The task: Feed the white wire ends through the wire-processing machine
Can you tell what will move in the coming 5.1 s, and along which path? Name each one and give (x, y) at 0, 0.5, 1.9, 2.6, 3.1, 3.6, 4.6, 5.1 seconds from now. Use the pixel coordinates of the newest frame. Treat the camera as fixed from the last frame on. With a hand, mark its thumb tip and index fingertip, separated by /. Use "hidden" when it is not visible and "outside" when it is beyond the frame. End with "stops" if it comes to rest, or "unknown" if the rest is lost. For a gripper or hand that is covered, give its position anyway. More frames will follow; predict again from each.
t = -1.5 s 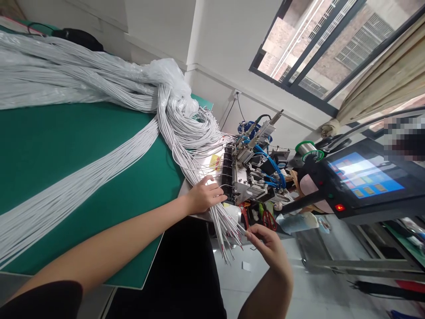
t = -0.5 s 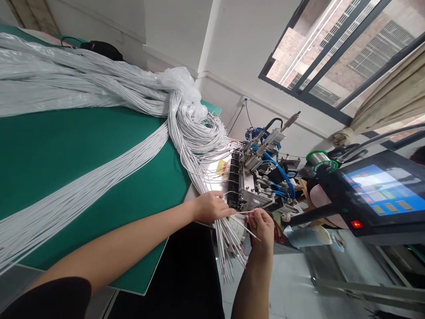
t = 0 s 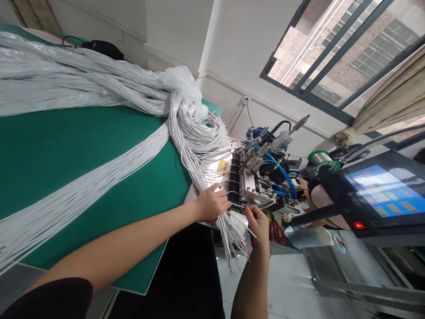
white wire: hidden hidden (242, 213) (238, 206) (236, 205) (233, 200) hidden hidden
left hand: (228, 204)/(229, 204) (222, 204)/(227, 204) (229, 205)/(225, 209) (226, 201)/(229, 203) (220, 202)/(227, 203) (219, 202)/(224, 202) (227, 203)/(232, 205) (229, 204)/(226, 206)
right hand: (246, 208)/(245, 214) (245, 206)/(244, 213) (257, 213)/(253, 210) (246, 209)/(245, 211) (246, 207)/(246, 214) (255, 217)/(255, 227) (253, 227)/(250, 230) (254, 212)/(250, 210)

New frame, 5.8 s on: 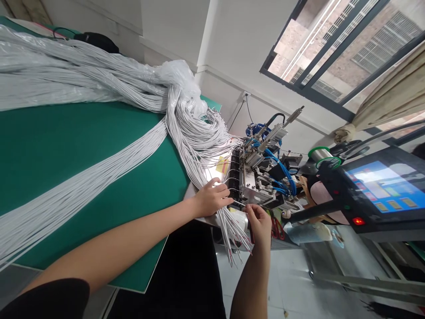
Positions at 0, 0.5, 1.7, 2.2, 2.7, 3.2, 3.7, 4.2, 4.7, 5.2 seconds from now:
white wire: hidden hidden hidden hidden hidden hidden (238, 211) (237, 201) (237, 206) (240, 204)
right hand: (246, 206)/(245, 209) (245, 204)/(246, 211) (253, 207)/(250, 212) (252, 204)/(250, 208) (245, 204)/(246, 212) (246, 204)/(245, 212) (247, 218)/(245, 220) (247, 207)/(245, 208) stops

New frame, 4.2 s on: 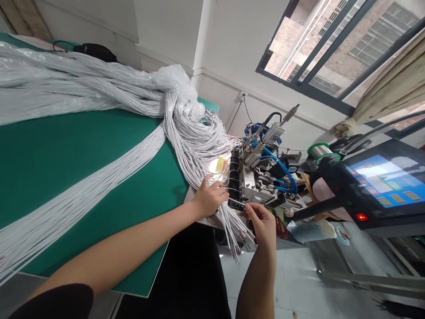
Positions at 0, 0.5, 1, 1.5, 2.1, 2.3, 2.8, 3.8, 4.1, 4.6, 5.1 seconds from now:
white wire: hidden hidden hidden hidden hidden hidden (243, 225) (240, 208) (240, 205) stops
left hand: (225, 195)/(227, 196) (227, 201)/(225, 204) (225, 199)/(233, 202) (220, 200)/(231, 201) (217, 201)/(229, 201) (217, 201)/(229, 200) (224, 202)/(231, 205) (231, 206)/(227, 207) (230, 203)/(229, 203) (226, 199)/(227, 201) (226, 198)/(226, 201)
right hand: (247, 207)/(246, 209) (247, 205)/(247, 207) (248, 205)/(247, 210) (246, 204)/(248, 212) (247, 205)/(246, 213) (254, 210)/(252, 217) (254, 235)/(254, 240) (251, 206)/(247, 203) (247, 207)/(246, 209) stops

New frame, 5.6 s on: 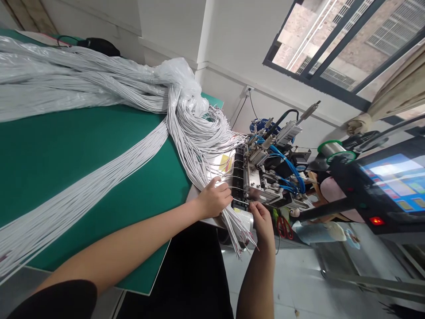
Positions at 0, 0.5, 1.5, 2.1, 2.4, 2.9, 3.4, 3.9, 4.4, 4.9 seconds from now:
white wire: hidden hidden (246, 211) (247, 206) (242, 202) (241, 203) (238, 197) hidden hidden hidden
left hand: (225, 197)/(227, 200) (224, 200)/(226, 200) (232, 201)/(235, 203) (233, 202)/(235, 204) (230, 198)/(234, 200) (225, 200)/(231, 200) (225, 200)/(230, 199) (226, 198)/(231, 199) (233, 206)/(235, 206) (235, 206)/(236, 204)
right hand: (250, 204)/(252, 212) (251, 204)/(250, 212) (258, 215)/(258, 220) (256, 204)/(253, 208) (251, 204)/(251, 211) (250, 205)/(251, 211) (260, 223)/(258, 226) (254, 231)/(252, 234) (263, 214)/(260, 218) (251, 242)/(250, 241)

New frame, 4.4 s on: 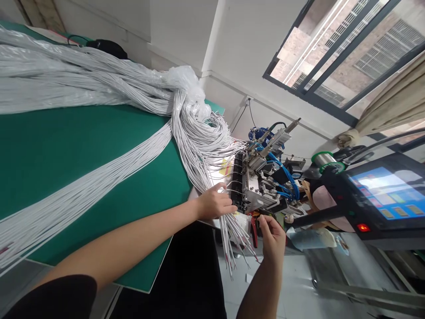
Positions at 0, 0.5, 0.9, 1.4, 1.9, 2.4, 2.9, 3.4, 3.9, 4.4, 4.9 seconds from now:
white wire: hidden (241, 226) (245, 213) (244, 209) (242, 204) (239, 204) hidden hidden hidden hidden hidden
white wire: hidden hidden hidden hidden hidden hidden hidden (248, 218) (248, 210) (245, 206) (239, 204)
left hand: (233, 207)/(234, 208) (234, 208)/(235, 207) (233, 205)/(237, 205) (233, 204)/(230, 206) (232, 200)/(233, 201) (224, 200)/(226, 202) (223, 200)/(229, 200) (228, 201)/(236, 204) (230, 206)/(236, 208) (230, 203)/(235, 204) (226, 202)/(228, 203)
right hand: (261, 217)/(257, 221) (249, 242)/(247, 242) (255, 220)/(254, 217) (257, 211)/(255, 214) (250, 207)/(248, 214) (248, 206)/(249, 214) (255, 234)/(254, 239) (260, 226)/(258, 226) (261, 208)/(258, 216) (253, 207)/(251, 211) (248, 207)/(250, 214)

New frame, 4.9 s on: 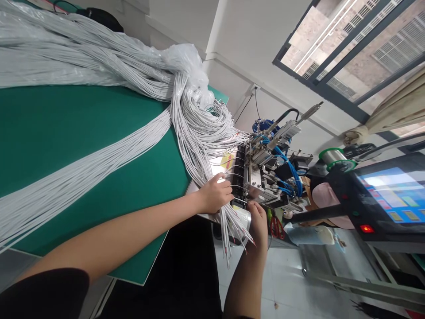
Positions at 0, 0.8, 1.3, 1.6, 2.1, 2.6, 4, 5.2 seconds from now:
left hand: (227, 197)/(229, 198) (224, 196)/(229, 195) (227, 195)/(234, 197) (232, 191)/(232, 192) (232, 196)/(227, 198) (227, 194)/(225, 198) (222, 197)/(233, 198) (234, 197)/(238, 192)
right hand: (249, 202)/(250, 210) (250, 219)/(248, 221) (245, 208)/(244, 213) (252, 205)/(250, 209) (253, 210)/(252, 213) (253, 202)/(250, 206) (249, 202)/(250, 210) (245, 207)/(244, 210)

